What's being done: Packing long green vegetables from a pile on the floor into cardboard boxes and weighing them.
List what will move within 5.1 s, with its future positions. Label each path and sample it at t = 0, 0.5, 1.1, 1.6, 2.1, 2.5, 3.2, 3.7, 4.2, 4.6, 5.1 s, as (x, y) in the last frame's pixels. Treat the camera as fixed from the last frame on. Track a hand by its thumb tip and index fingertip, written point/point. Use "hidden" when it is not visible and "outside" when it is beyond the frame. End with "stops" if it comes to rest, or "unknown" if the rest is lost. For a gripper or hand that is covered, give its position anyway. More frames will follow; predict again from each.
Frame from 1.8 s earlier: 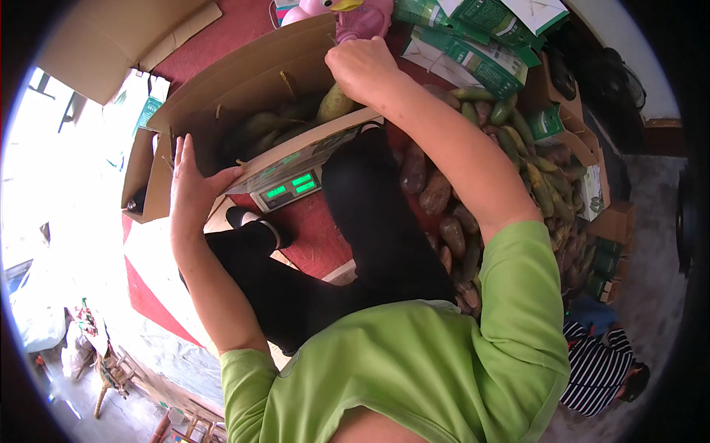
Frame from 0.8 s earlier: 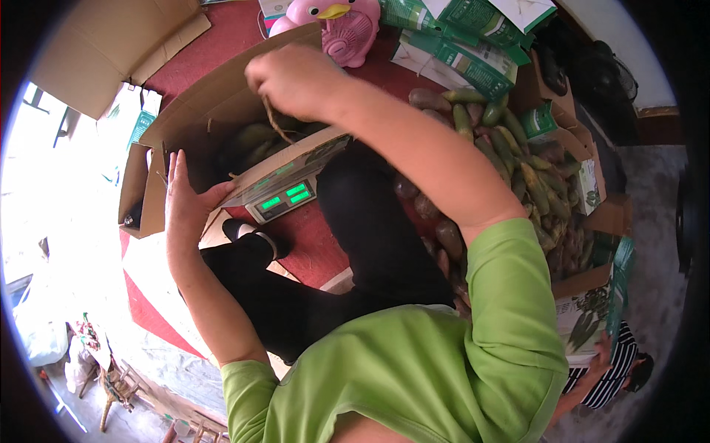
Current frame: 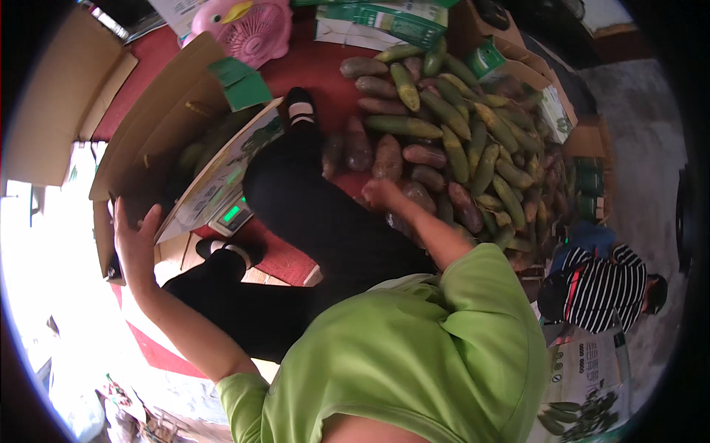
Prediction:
green and white cardboard box: (189, 155) (190, 148) (191, 145) (196, 148) (194, 150) (196, 149) (198, 143) (191, 147) (199, 145) (188, 163) (182, 156)
left hand: (153, 209)/(122, 199) (137, 203)/(114, 197) (121, 206)/(106, 201) (115, 206)/(104, 202) (114, 200)/(105, 194) (113, 203)/(103, 199) (109, 206)/(102, 200) (104, 208)/(98, 204) (106, 212)/(96, 207) (104, 215)/(98, 210) (112, 212)/(103, 205)
right hand: (365, 196)/(367, 195) (373, 206)/(375, 210) (372, 212)/(370, 214) (371, 211)/(371, 214) (385, 214)/(385, 210) (380, 212)/(381, 214) (372, 209)/(374, 212) (390, 203)/(388, 203) (472, 208)/(474, 208) (493, 214)/(493, 208) (488, 207)/(490, 206)

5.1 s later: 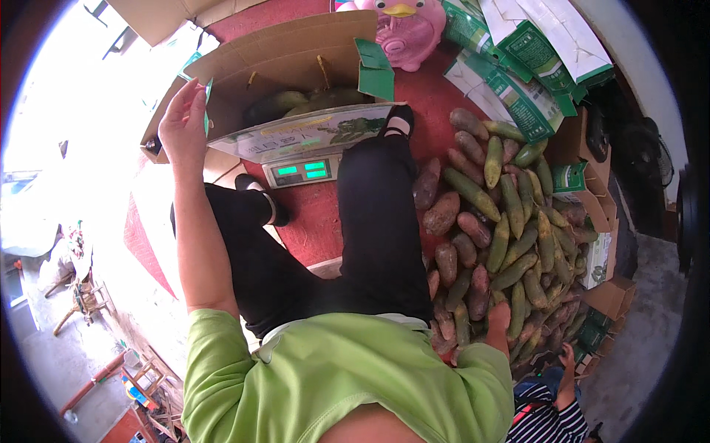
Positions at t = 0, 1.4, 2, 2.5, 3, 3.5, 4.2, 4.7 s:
green and white cardboard box: (294, 94) (309, 107) (192, 213) (235, 326) (210, 323) (210, 323) hidden hidden
green and white cardboard box: (568, 42) (568, 42) (568, 42) (568, 42) (568, 42) (568, 42) (555, 56) (550, 26)
left hand: (202, 93)/(197, 82) (198, 124)/(212, 125) (152, 282)/(161, 273) (204, 369)/(211, 361) (119, 329)/(115, 320) unknown
right hand: (497, 306)/(499, 306) (397, 68)/(405, 53) (207, 125)/(211, 86) (224, 247)/(238, 252) (173, 176)/(167, 165) (527, 112)/(532, 105) (586, 78)/(588, 87) (580, 71)/(588, 77)

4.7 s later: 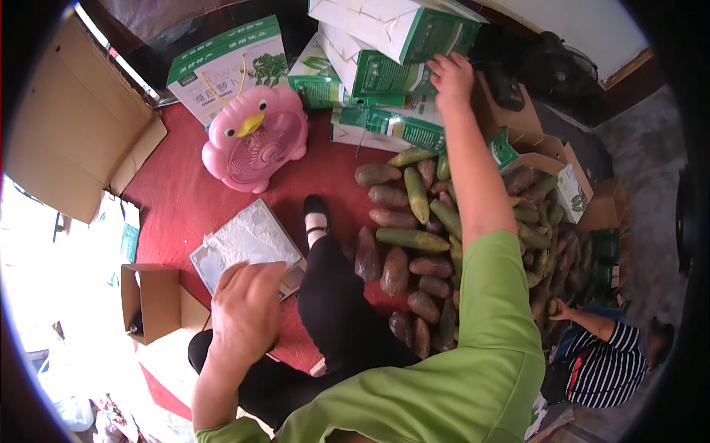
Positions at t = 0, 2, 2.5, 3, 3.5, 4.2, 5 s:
green and white cardboard box: (394, 24) (158, 104) (152, 293) (159, 319) (172, 314) (189, 284) (200, 268)
left hand: (276, 287)/(285, 267) (163, 333)/(143, 323) (143, 346)/(110, 352) (163, 359)/(149, 355) (183, 361)/(173, 350) (198, 330)/(195, 323) (200, 321)/(199, 305)

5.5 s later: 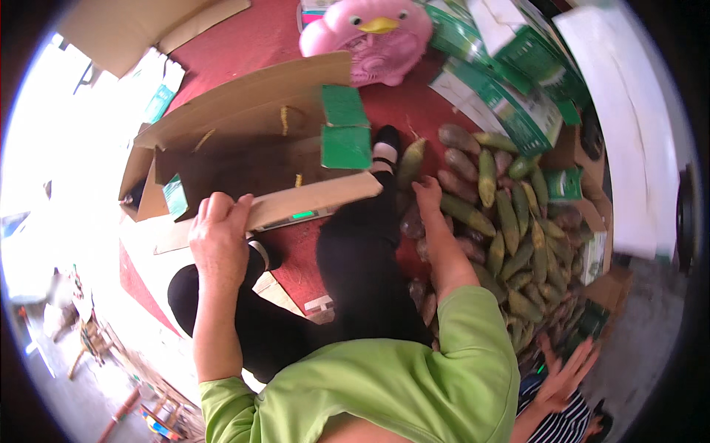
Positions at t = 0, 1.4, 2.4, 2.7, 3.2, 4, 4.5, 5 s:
green and white cardboard box: (261, 150) (221, 165) (249, 165) (264, 158) (275, 159) (266, 149) (258, 150) (243, 162)
long green radish: (412, 162) (288, 94) (297, 145) (298, 152) stops
long green radish: (467, 214) (467, 214) (467, 214) (467, 214) (467, 214) (468, 269) (483, 201) (249, 115)
left hand: (239, 220)/(246, 200) (257, 211)/(254, 203) (237, 215)/(246, 201) (233, 215)/(247, 193) (227, 205)/(238, 188) (224, 216)/(236, 194) (244, 223)/(252, 201) (248, 216)/(255, 197)
right hand: (410, 184)/(420, 176) (311, 146)/(292, 37) (303, 125)/(290, 81) (415, 224)/(417, 212) (416, 269)/(417, 263) (477, 279)/(482, 265) (475, 225)/(497, 200) (263, 163)/(255, 103)

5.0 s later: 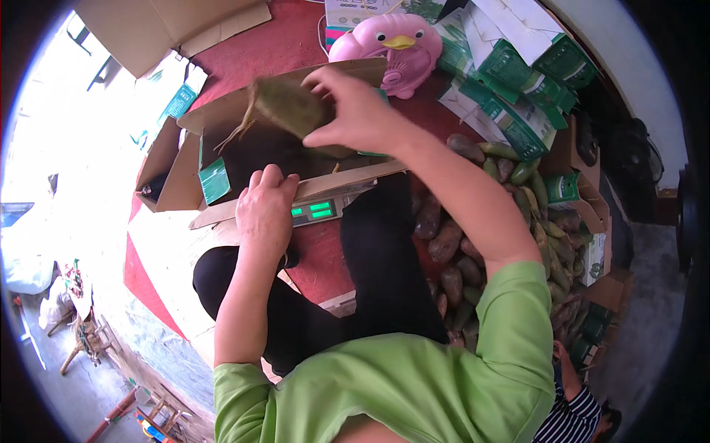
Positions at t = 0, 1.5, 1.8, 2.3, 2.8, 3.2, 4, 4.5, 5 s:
green and white cardboard box: (288, 144) (309, 138) (305, 135) (296, 144) (284, 143) (289, 143) (320, 146) (318, 144) (323, 141)
long green radish: hidden (531, 304) (528, 303) (526, 281) (493, 117) (271, 160) hidden hidden hidden
left hand: (288, 193)/(296, 177) (262, 193)/(277, 173) (275, 193)/(285, 176) (283, 192)/(290, 182) (282, 191)/(286, 184) (284, 191)/(289, 183) (271, 182)/(274, 173) (266, 178)/(267, 169) (271, 184)/(273, 178)
right hand: (314, 139)/(311, 90) (512, 289)/(515, 284) (517, 285)/(518, 284) (558, 264)/(557, 262) (586, 116)/(567, 100) (280, 120)/(279, 121) (470, 288)/(471, 287) (493, 315)/(500, 306) (492, 307)/(492, 297)

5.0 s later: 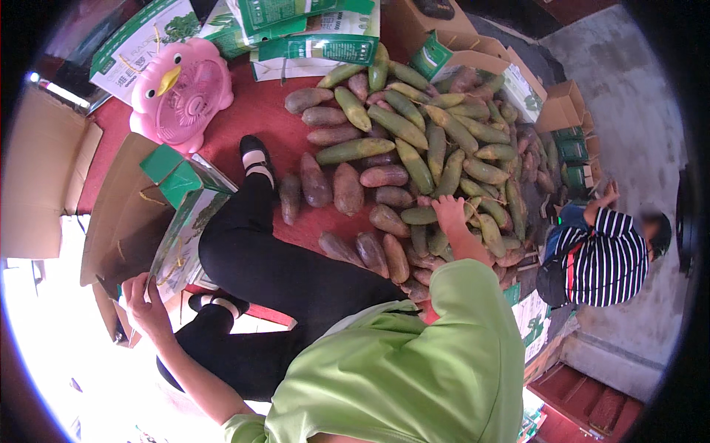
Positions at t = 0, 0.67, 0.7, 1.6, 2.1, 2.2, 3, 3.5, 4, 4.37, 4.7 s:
green and white cardboard box: (155, 221) (132, 242) (132, 244) (124, 249) (147, 233) (150, 233) (154, 226) (153, 227) (147, 235) (137, 248) (131, 252)
long green radish: (423, 215) (431, 205) (431, 202) (107, 266) hidden hidden hidden hidden hidden hidden hidden
long green radish: (485, 172) (485, 172) (485, 172) (485, 172) (485, 172) (485, 172) (485, 172) (485, 172) (483, 171) (395, 107) (150, 156)
left hand: (148, 282)/(146, 277) (157, 290)/(151, 281) (157, 290)/(151, 281) (159, 295)/(154, 285) (146, 289)/(140, 279) (142, 288)/(136, 278) (140, 283)/(132, 274) (144, 284)/(140, 278) (148, 289)/(144, 280) (158, 289)/(156, 281) (165, 298)/(160, 287)
right hand: (442, 212)/(436, 203) (453, 209)/(451, 194) (451, 207)/(449, 191) (124, 224)/(103, 205) (339, 200)/(337, 192) (366, 217)/(366, 211) (474, 215)/(476, 208) (482, 215)/(482, 213) (501, 194)/(503, 195) (450, 84)/(449, 82) (93, 125)/(90, 129)

